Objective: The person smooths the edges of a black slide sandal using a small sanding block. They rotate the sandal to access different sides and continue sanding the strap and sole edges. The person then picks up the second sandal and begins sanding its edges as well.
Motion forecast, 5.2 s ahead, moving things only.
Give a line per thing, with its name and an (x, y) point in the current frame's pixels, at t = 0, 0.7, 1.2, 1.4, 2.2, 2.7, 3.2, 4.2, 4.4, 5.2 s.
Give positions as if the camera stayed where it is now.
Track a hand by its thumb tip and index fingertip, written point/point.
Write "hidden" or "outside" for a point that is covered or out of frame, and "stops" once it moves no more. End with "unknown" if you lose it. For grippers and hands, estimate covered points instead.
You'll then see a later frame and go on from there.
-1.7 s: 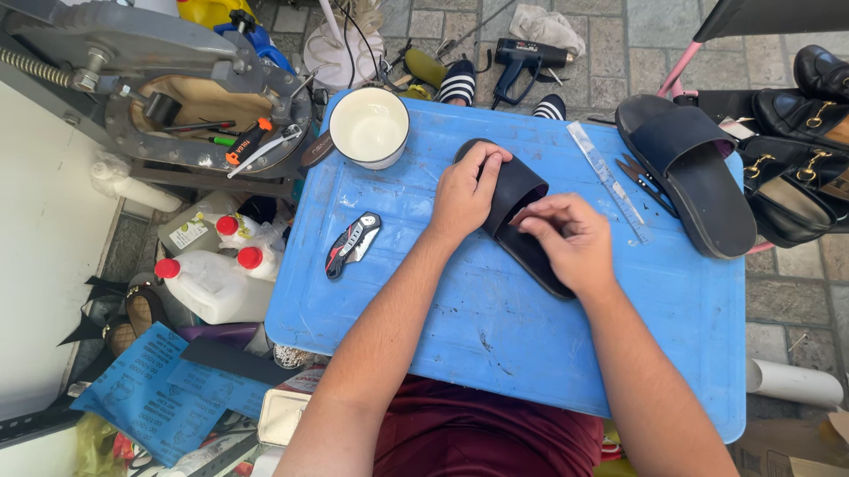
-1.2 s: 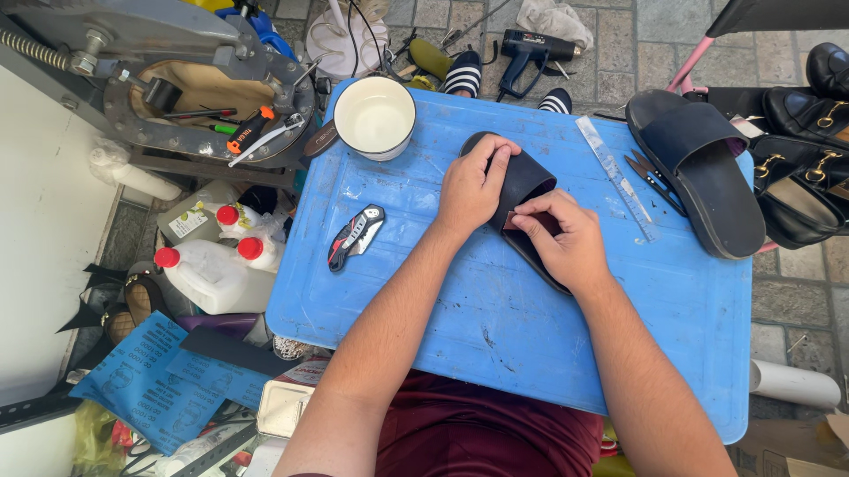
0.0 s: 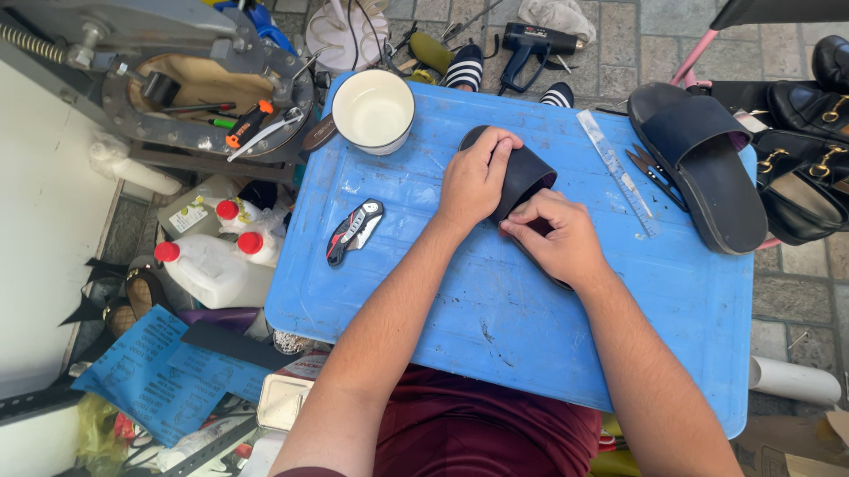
black slide sandal: (523, 199) (523, 198) (520, 200) (524, 196) (526, 196) (524, 197) (523, 198) (545, 201) (547, 205) (543, 178)
small reddish-brown sandpaper piece: (512, 220) (516, 213) (512, 211) (507, 222) (507, 222) (503, 226) (505, 220) (624, 179) (617, 184) (583, 200)
left hand: (507, 141)/(513, 142) (509, 140)/(516, 142) (506, 139)/(513, 141) (507, 140)/(508, 129) (506, 142)/(505, 129) (505, 140)/(506, 127) (505, 138)/(506, 127) (533, 156)/(520, 138) (537, 199)/(549, 136) (531, 162)/(521, 125)
right hand: (505, 228)/(513, 226) (509, 220)/(520, 218) (514, 208)/(527, 212) (512, 223)/(516, 224) (510, 219)/(518, 221) (507, 224)/(511, 224) (509, 215)/(515, 217) (603, 187)/(634, 168) (600, 184)/(610, 172) (586, 192)/(582, 190)

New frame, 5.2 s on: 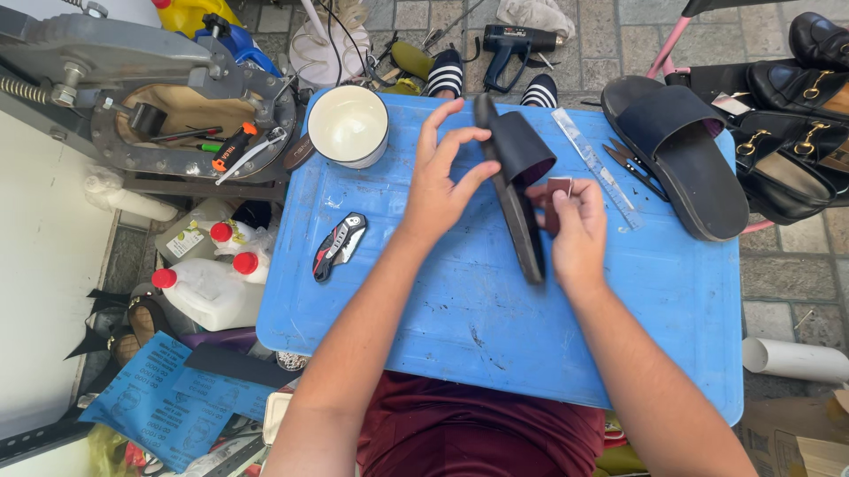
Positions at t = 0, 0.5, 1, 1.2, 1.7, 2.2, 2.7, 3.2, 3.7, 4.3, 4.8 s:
black slide sandal: (512, 183) (506, 175) (518, 175) (517, 171) (530, 179) (532, 182) (533, 178) (532, 180) stops
small reddish-brown sandpaper piece: (556, 201) (546, 204) (562, 196) (553, 193) (551, 189) (533, 186) (530, 182) (538, 186) (565, 188) (557, 200) (550, 197)
left hand: (497, 169)/(483, 134) (504, 227)/(497, 131) (454, 253)/(471, 201) (475, 231)/(475, 183) (525, 245)/(526, 148) (513, 241)/(534, 145) (515, 238)/(535, 141) (515, 242)/(530, 148) (518, 242)/(527, 145) (524, 240)/(522, 141) (522, 238)/(520, 138)
right hand: (558, 194)/(554, 191) (549, 209)/(547, 206) (561, 203)/(565, 199) (554, 197)/(560, 193) (553, 197)/(556, 179) (530, 191)/(537, 180) (533, 187)/(540, 180) (538, 185)/(544, 180) (570, 186)/(579, 185) (562, 199)/(575, 195) (556, 195)/(565, 191)

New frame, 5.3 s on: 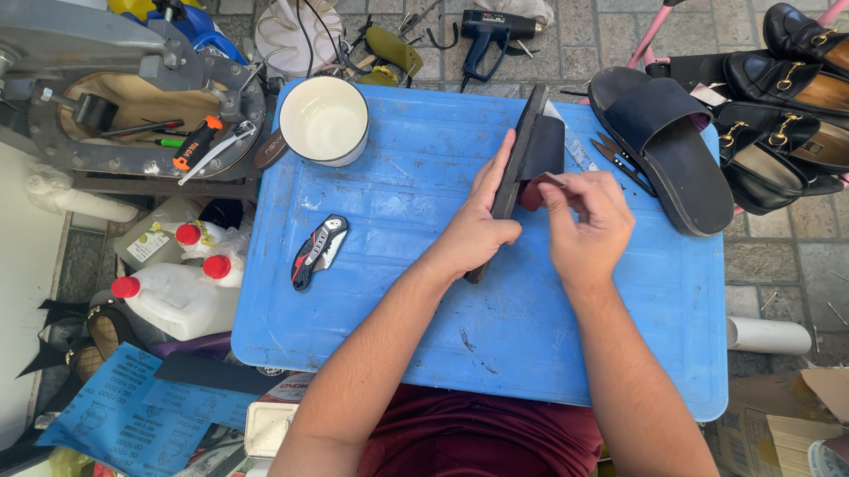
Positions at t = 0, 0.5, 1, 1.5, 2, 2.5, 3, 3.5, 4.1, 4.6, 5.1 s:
black slide sandal: (517, 174) (517, 174) (524, 173) (520, 172) (521, 170) (521, 170) (523, 170) (523, 171) (516, 174) (533, 162) (533, 162)
small reddish-brown sandpaper piece: (539, 191) (550, 195) (538, 193) (536, 193) (543, 191) (533, 189) (551, 191) (535, 188) (543, 190) (582, 200) (620, 210)
left hand: (512, 234)/(509, 131) (513, 232)/(510, 130) (520, 228)/(519, 122) (517, 231)/(514, 128) (519, 227)/(514, 124) (517, 229)/(511, 129) (519, 230)/(515, 129) (521, 227)/(512, 126) (514, 231)/(505, 130) (560, 266)/(554, 195) (596, 292)/(605, 223)
right hand: (545, 186)/(553, 180) (553, 183)/(562, 177) (554, 180)/(558, 174) (546, 181)/(553, 171) (552, 180)/(557, 177) (547, 181)/(552, 171) (556, 176)/(562, 173) (548, 180)/(555, 169) (547, 179)/(555, 169) (556, 187)/(563, 184) (634, 200)/(643, 199)

